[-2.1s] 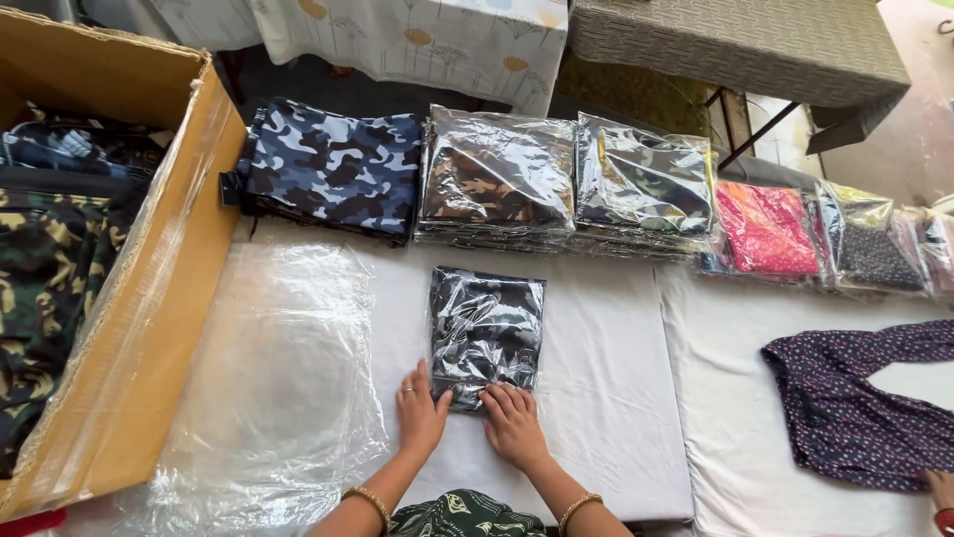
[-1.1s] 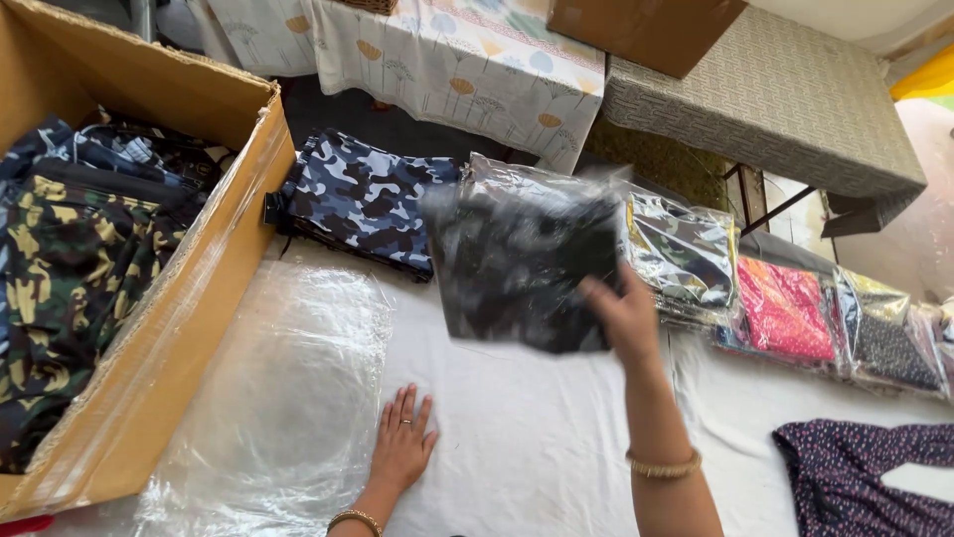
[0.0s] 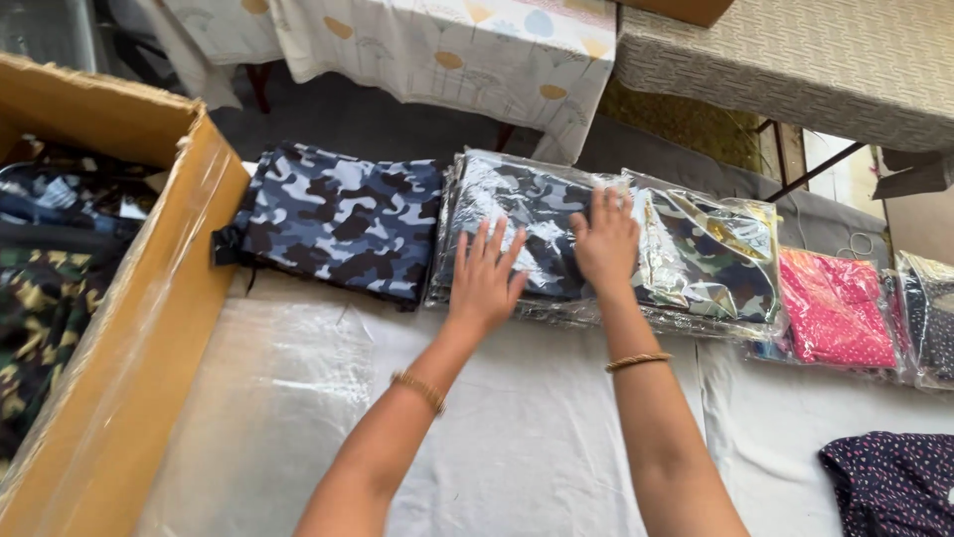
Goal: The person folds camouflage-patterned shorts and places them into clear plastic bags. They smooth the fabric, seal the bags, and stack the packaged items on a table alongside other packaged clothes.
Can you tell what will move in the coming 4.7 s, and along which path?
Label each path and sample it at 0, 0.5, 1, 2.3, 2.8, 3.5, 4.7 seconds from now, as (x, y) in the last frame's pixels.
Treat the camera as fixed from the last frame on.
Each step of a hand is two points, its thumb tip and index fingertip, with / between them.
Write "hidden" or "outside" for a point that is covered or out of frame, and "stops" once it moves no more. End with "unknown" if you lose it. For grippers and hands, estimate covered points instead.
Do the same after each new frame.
clear plastic bag: hidden hidden (249, 450) (507, 520) (488, 536) (483, 509) outside
left hand: (526, 270)/(520, 230) (527, 233)/(511, 201) (329, 465)/(293, 434) outside/(355, 515) outside/(484, 523) (459, 515)/(460, 509) outside
right hand: (578, 213)/(603, 187) (561, 220)/(581, 189) (479, 495)/(474, 460) outside/(557, 515) outside outside (460, 500)/(468, 462)

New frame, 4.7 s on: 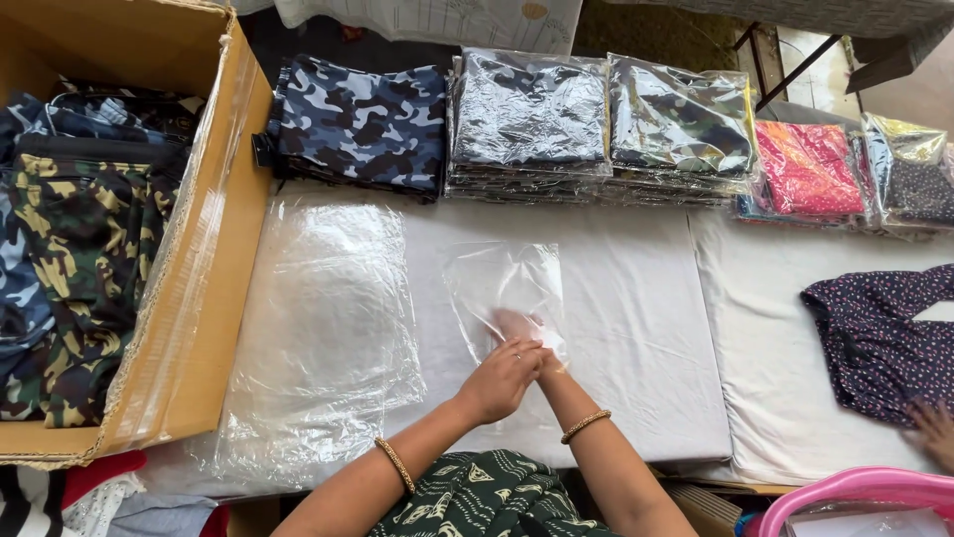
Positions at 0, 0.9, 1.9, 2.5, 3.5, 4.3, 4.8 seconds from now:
clear plastic bag: (507, 303) (530, 305) (593, 277) (593, 277) (593, 277) (645, 271) (604, 267)
blue camouflage shorts: (361, 124) (361, 124) (360, 117) (402, 269) (716, 291) (715, 324) (719, 338)
stack of folded camouflage shorts: (359, 134) (359, 134) (359, 124) (402, 277) (713, 294) (709, 327) (714, 339)
left hand: (533, 370)/(545, 353) (456, 282)/(451, 277) (405, 155)/(400, 154) (425, 337)/(413, 323) (626, 264)/(588, 231) (643, 326)/(629, 284) (542, 297)/(548, 263)
right hand: (487, 311)/(490, 278) (500, 340)/(502, 308) (531, 403)/(508, 377) (453, 290)/(462, 277) (719, 350)/(742, 329) (729, 374)/(731, 364) (730, 383)/(743, 377)

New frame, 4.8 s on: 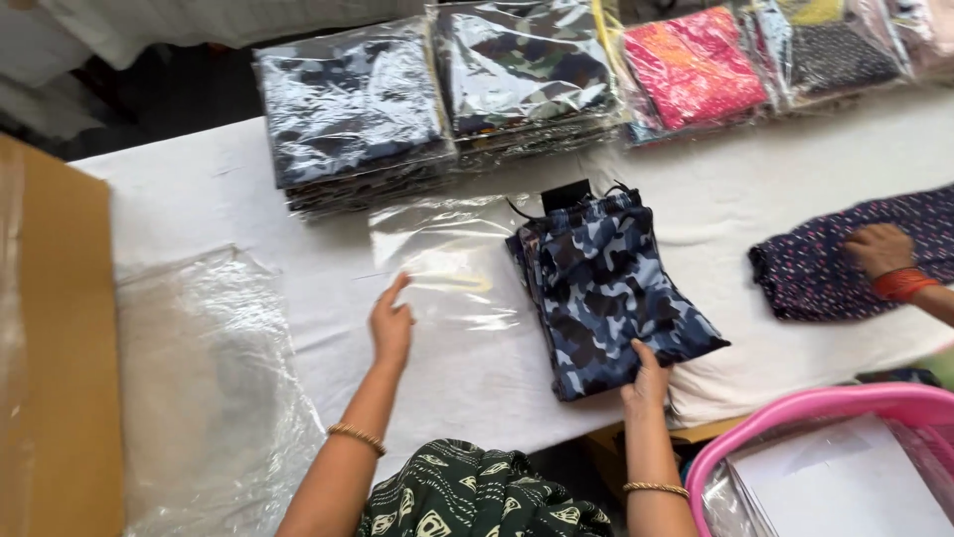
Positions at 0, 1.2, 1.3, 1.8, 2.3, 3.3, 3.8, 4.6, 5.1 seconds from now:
clear plastic bag: (447, 265) (369, 299) (368, 295) (349, 267) stops
blue camouflage shorts: (614, 295) (597, 298) (597, 298) (597, 298) (611, 297) (492, 335) (415, 350) (395, 352) (364, 365)
left hand: (405, 310)/(402, 272) (395, 407)/(392, 364) (390, 386)/(388, 351) (389, 380)/(400, 349) (395, 389)/(406, 365) (421, 356)/(422, 348) (351, 381)/(331, 357) (239, 394)/(235, 387) (183, 420)/(145, 405)
right hand: (633, 342)/(653, 328) (432, 348)/(420, 320) (426, 389)/(410, 361) (487, 351)/(489, 326) (637, 350)/(674, 364) (438, 387)/(422, 388) (490, 340)/(509, 320) (507, 324)/(524, 303) (355, 371)/(369, 350)

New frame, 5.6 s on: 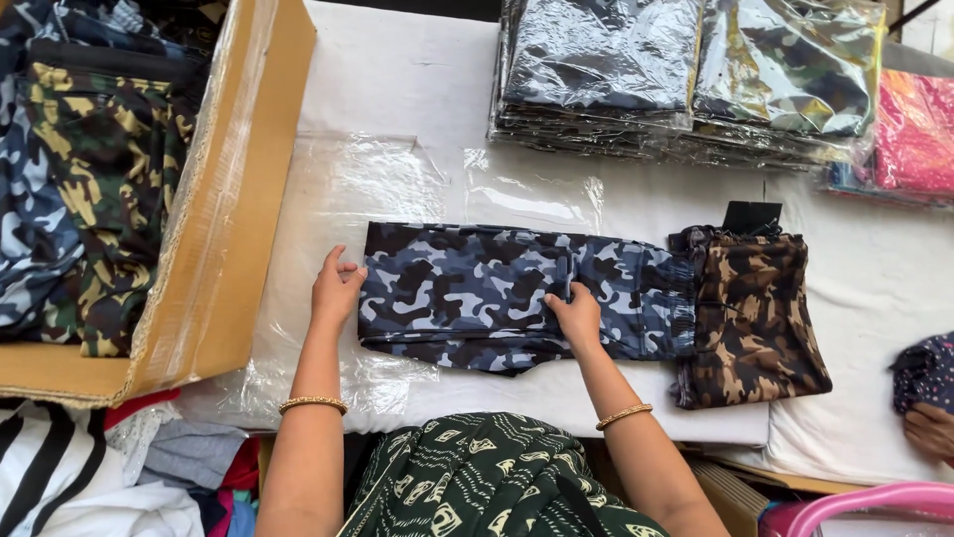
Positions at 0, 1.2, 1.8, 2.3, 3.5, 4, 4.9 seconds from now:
blue camouflage shorts: (514, 295) (592, 306) (603, 308) (613, 309) (576, 256) (584, 258) (585, 258)
left hand: (364, 272)/(340, 246) (566, 332)/(579, 301) (531, 328)/(537, 285) (534, 340)/(538, 290) (536, 320)/(515, 280) (534, 306)/(524, 274) (568, 300)/(544, 273)
right hand: (547, 296)/(569, 284) (613, 291)/(612, 282) (653, 308)/(678, 297) (666, 292)/(670, 282) (594, 349)/(589, 326) (647, 293)/(647, 287) (613, 285)/(600, 253)

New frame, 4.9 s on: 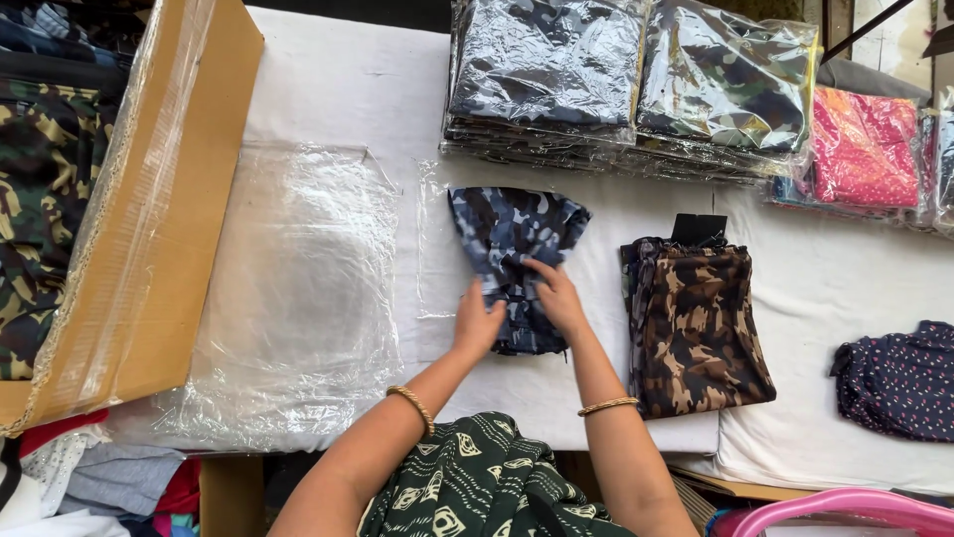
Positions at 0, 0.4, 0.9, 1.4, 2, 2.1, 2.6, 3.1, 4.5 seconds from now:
clear plastic bag: (440, 239) (440, 239) (483, 242) (489, 257) (489, 277) (489, 277) (520, 261) (508, 254) (544, 270)
blue camouflage shorts: (516, 261) (516, 264) (580, 313) (527, 384) (510, 386) (510, 390) (520, 348) (515, 362) (560, 350)
left hand: (502, 302)/(478, 276) (495, 345)/(508, 318) (464, 297)/(483, 278) (469, 322)/(473, 317) (487, 321)/(498, 314) (475, 316)/(496, 304) (470, 332)/(475, 286) (469, 310)/(473, 305) (532, 337)/(546, 316)
right hand: (543, 287)/(531, 256) (513, 276)/(522, 259) (569, 340)/(573, 323) (573, 422)/(546, 401) (547, 411)/(523, 397) (551, 419)/(526, 402) (562, 396)/(537, 376) (556, 390)/(534, 378) (573, 348)/(568, 344)

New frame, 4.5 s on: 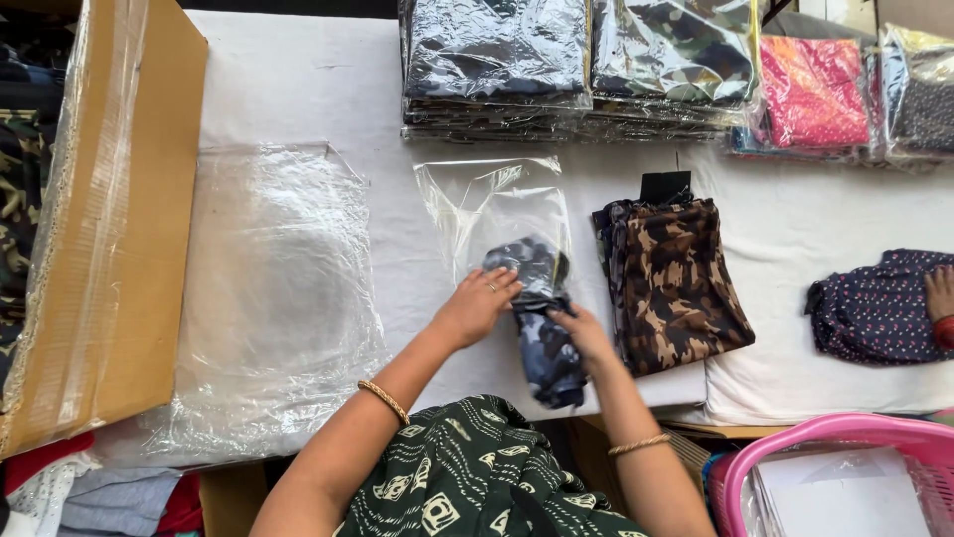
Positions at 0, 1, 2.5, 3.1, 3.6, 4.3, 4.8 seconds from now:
clear plastic bag: (496, 224) (505, 256) (468, 267) (461, 267) (459, 259) (463, 268) (455, 256)
blue camouflage shorts: (540, 316) (512, 281) (468, 265) (460, 255) (456, 251) (460, 257) (451, 248)
left hand: (509, 305)/(520, 284) (546, 340)/(563, 320) (464, 356)/(446, 307) (484, 387)/(494, 372) (469, 402)/(473, 361) (469, 389)/(484, 361) (469, 363)/(476, 324)
right hand: (552, 313)/(548, 310) (509, 285)/(507, 271) (496, 292)/(495, 260) (486, 318)/(480, 283) (468, 321)/(445, 297) (474, 294)/(482, 262) (461, 251)/(463, 223)

